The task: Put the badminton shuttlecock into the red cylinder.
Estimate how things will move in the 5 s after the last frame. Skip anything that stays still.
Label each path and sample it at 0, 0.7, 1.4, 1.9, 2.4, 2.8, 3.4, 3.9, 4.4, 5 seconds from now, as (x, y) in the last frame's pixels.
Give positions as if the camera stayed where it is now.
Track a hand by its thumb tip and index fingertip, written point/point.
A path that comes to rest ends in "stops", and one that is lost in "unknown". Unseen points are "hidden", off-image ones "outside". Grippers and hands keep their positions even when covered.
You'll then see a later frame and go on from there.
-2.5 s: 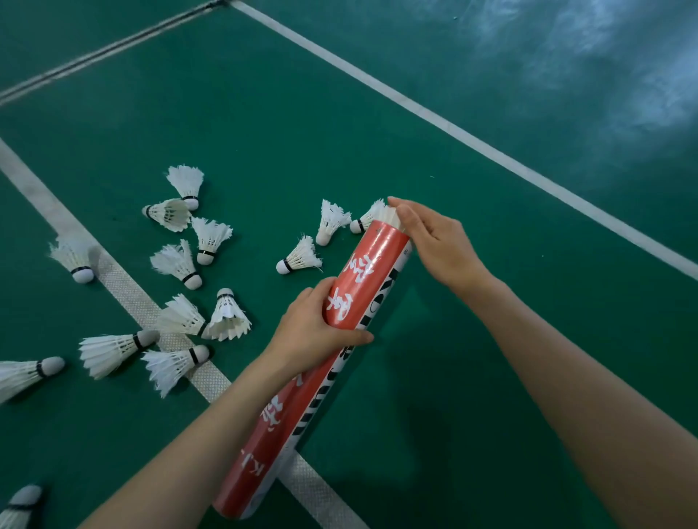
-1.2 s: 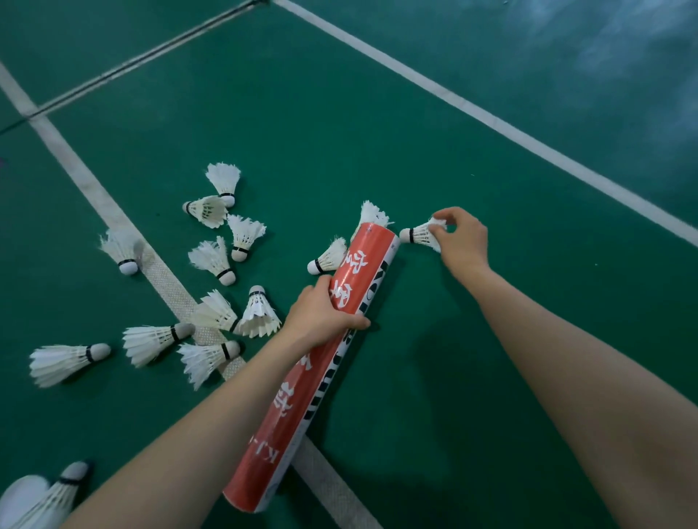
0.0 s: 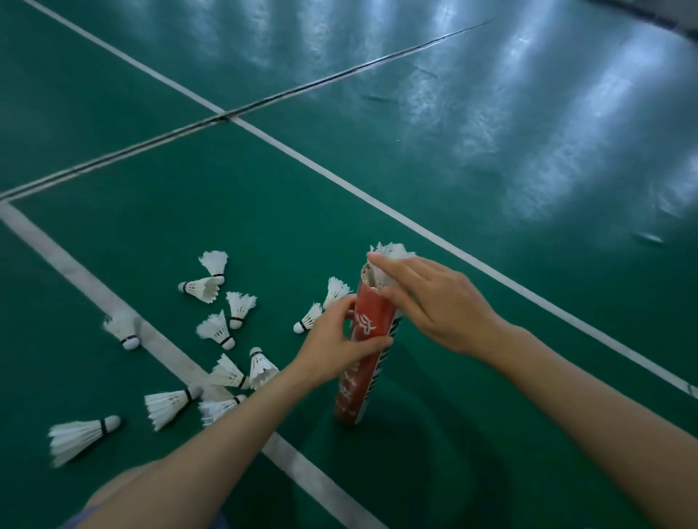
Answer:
red shuttlecock tube: (365, 347) (368, 345) (313, 350) (284, 379) (289, 407) (321, 399) (368, 344) (358, 343) (359, 338) (397, 437)
white shuttlecock: (387, 262) (377, 279) hidden hidden hidden hidden hidden hidden hidden hidden
white shuttlecock: (336, 291) (336, 291) (336, 291) (336, 291) (348, 307) (385, 284) (410, 272) (391, 268) (389, 259) hidden
left hand: (393, 340)/(373, 304) (391, 334)/(377, 304) (359, 312)/(331, 281) (318, 353)/(297, 341) (331, 358)/(311, 348) (374, 353)/(349, 323) (406, 336)/(384, 290) (397, 332)/(372, 287) (397, 319)/(372, 278) (493, 464)/(493, 399)
right hand: (380, 281)/(367, 256) (349, 304)/(362, 220) (371, 241)/(359, 248) (343, 307)/(341, 296) (349, 304)/(347, 300) (390, 285)/(392, 265) (407, 330)/(421, 289) (384, 324)/(374, 285) (394, 277)/(390, 255) (606, 446)/(602, 430)

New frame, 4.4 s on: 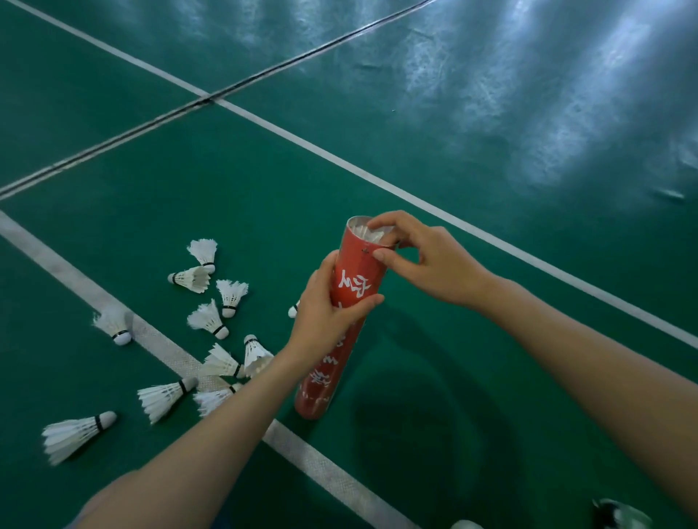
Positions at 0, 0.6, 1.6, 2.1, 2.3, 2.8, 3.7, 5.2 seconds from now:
red shuttlecock tube: (342, 320) (391, 421) outside outside outside outside (316, 511) outside
left hand: (383, 297)/(354, 254) (495, 445)/(494, 376) outside outside outside outside/(527, 524) (387, 492)/(374, 407) outside
right hand: (374, 250)/(368, 227) (619, 421)/(616, 404) outside outside outside outside (404, 404)/(404, 401) (197, 450)/(233, 408)

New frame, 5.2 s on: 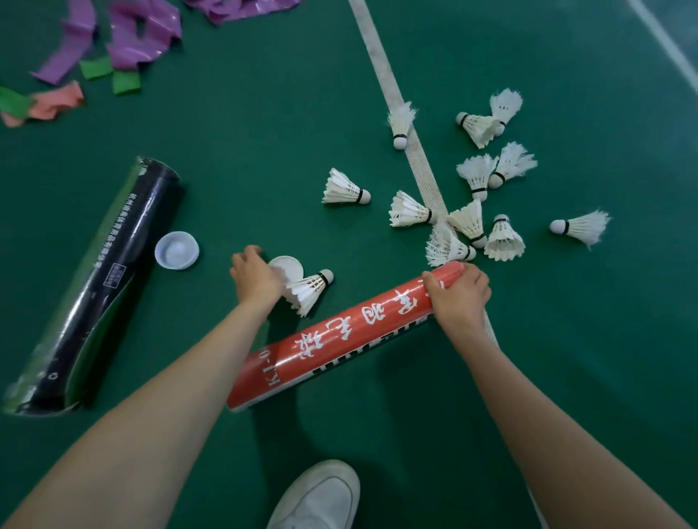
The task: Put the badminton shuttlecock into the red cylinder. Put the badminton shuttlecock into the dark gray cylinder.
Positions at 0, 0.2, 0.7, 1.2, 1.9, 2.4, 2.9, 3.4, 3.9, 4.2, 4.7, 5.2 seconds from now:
red shuttlecock tube: (347, 336) (347, 338) (410, 344) (406, 333) outside (648, 351) (633, 398) (693, 504) outside outside stops
white shuttlecock: (308, 291) (308, 291) (308, 291) (308, 291) (308, 291) (308, 291) (308, 291) (308, 291) (308, 291) (308, 291) (308, 291) (279, 256)
white round tube lid: (286, 270) (286, 263) (423, 268) (498, 255) (564, 201) hidden hidden hidden hidden hidden hidden hidden
left hand: (273, 266)/(261, 254) (262, 257)/(265, 254) (402, 253)/(405, 254) (419, 332)/(413, 266) (469, 307)/(470, 225) (483, 324)/(472, 240) (514, 379)/(507, 316) (565, 478)/(572, 430) (556, 497)/(576, 485) (506, 412)/(519, 402) (290, 281)/(299, 273) (190, 269)/(177, 243)
right hand: (427, 271)/(467, 263) (430, 273)/(468, 257) (436, 267)/(425, 251) (497, 267)/(486, 288) (550, 221)/(546, 201) (570, 224)/(551, 222) (631, 273)/(665, 286) (604, 387)/(692, 401) (644, 491)/(669, 480) (566, 401)/(572, 387) (330, 331)/(313, 291) (292, 266)/(289, 248)

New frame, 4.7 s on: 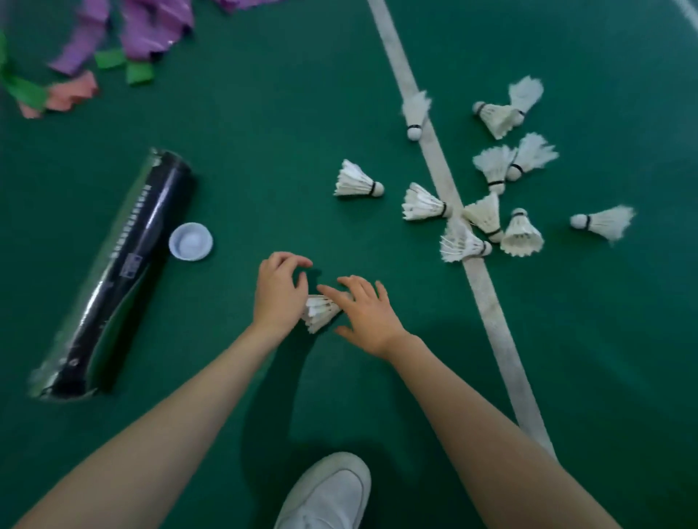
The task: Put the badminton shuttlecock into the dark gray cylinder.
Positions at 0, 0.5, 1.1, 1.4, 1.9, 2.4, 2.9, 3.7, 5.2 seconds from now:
white shuttlecock: (321, 312) (291, 248) (330, 232) (335, 234) (423, 242) (574, 224) hidden hidden hidden
white shuttlecock: (464, 244) (464, 244) (464, 244) (464, 244) (464, 244) hidden hidden (461, 265) hidden
white round tube lid: (191, 242) (191, 240) (316, 265) stops
dark gray and green tube: (115, 275) (115, 275) (112, 271) (146, 282) (293, 274) (358, 283) (357, 293) (319, 297) (361, 283)
left hand: (302, 273)/(311, 266) (204, 260)/(192, 234) (178, 254)/(152, 211) (219, 249)/(186, 214) (330, 267)/(294, 216) (419, 303)/(415, 227) (412, 314)/(407, 239) (381, 302)/(367, 238) (416, 296)/(403, 233)
right hand: (342, 324)/(325, 284) (305, 259)/(301, 240) (336, 247)/(339, 226) (341, 251)/(344, 232) (414, 255)/(441, 210) (556, 208)/(589, 225) (543, 231)/(502, 213) (483, 253)/(473, 253) (512, 226)/(522, 217)

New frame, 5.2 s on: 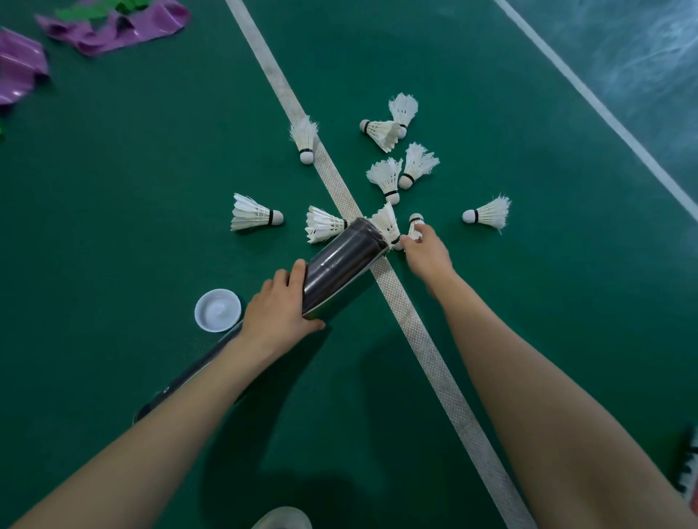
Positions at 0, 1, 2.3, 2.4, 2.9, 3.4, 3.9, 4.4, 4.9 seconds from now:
white shuttlecock: (386, 225) (386, 225) (421, 243) (437, 230) (423, 223) (387, 216) hidden hidden hidden
white shuttlecock: (325, 225) (325, 225) (325, 225) (325, 225) (325, 225) (325, 225) (321, 225) (376, 224) (429, 198)
dark gray and green tube: (267, 320) (273, 337) (290, 335) (295, 336) (301, 334) (289, 331) (219, 349) (248, 343) (316, 308)
left hand: (327, 320)/(302, 259) (337, 345)/(319, 270) (344, 320)/(304, 259) (349, 322)/(310, 262) (353, 333)/(318, 261) (337, 332)/(303, 259) (274, 315)/(226, 266) (298, 315)/(257, 263) (370, 305)/(336, 234)
right hand: (406, 232)/(416, 222) (402, 238)/(380, 238) (431, 250)/(424, 242) (443, 233)/(439, 228) (442, 226)/(440, 221) (406, 208)/(385, 204) (333, 224)/(316, 210) (374, 217)/(376, 218) (446, 189)/(440, 191)

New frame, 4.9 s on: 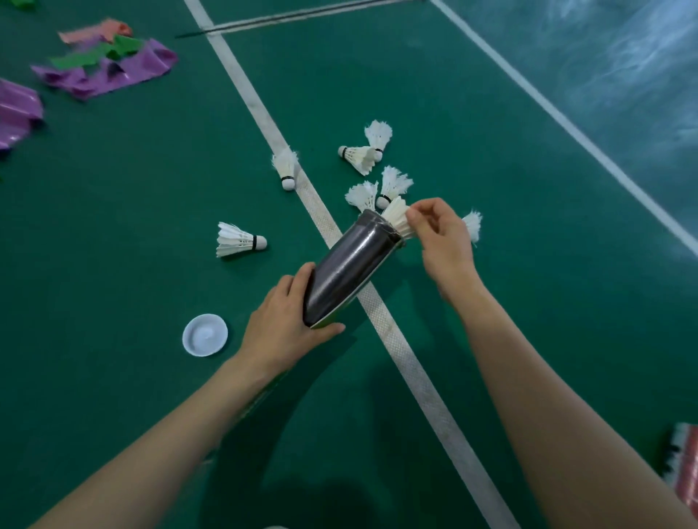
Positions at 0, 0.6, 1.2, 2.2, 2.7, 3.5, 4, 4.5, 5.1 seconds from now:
white shuttlecock: (471, 226) (471, 226) (462, 225) (476, 191) (424, 172) hidden hidden hidden hidden
white shuttlecock: (398, 218) (475, 93) hidden hidden hidden hidden hidden hidden hidden
white shuttlecock: (393, 185) (393, 185) (393, 185) (393, 185) (393, 185) (426, 141) (463, 153) (408, 152) hidden
dark gray and green tube: (294, 327) (336, 199) (345, 231) (365, 226) (345, 224) (306, 224) (332, 231) (298, 219) (266, 248)
left hand: (346, 322)/(311, 256) (395, 208)/(380, 132) (389, 236)/(378, 184) (406, 247)/(402, 190) (385, 236)/(375, 187) (355, 215)/(335, 173) (374, 244)/(363, 186) (350, 229)/(340, 169) (315, 235)/(287, 191)
right hand: (409, 211)/(404, 213) (508, 56)/(488, 87) (482, 203)/(484, 195) (498, 176)/(503, 161) (448, 143)/(441, 140) (437, 142)/(439, 137) (481, 152)/(484, 139) (433, 134)/(417, 133) (373, 193)/(379, 192)

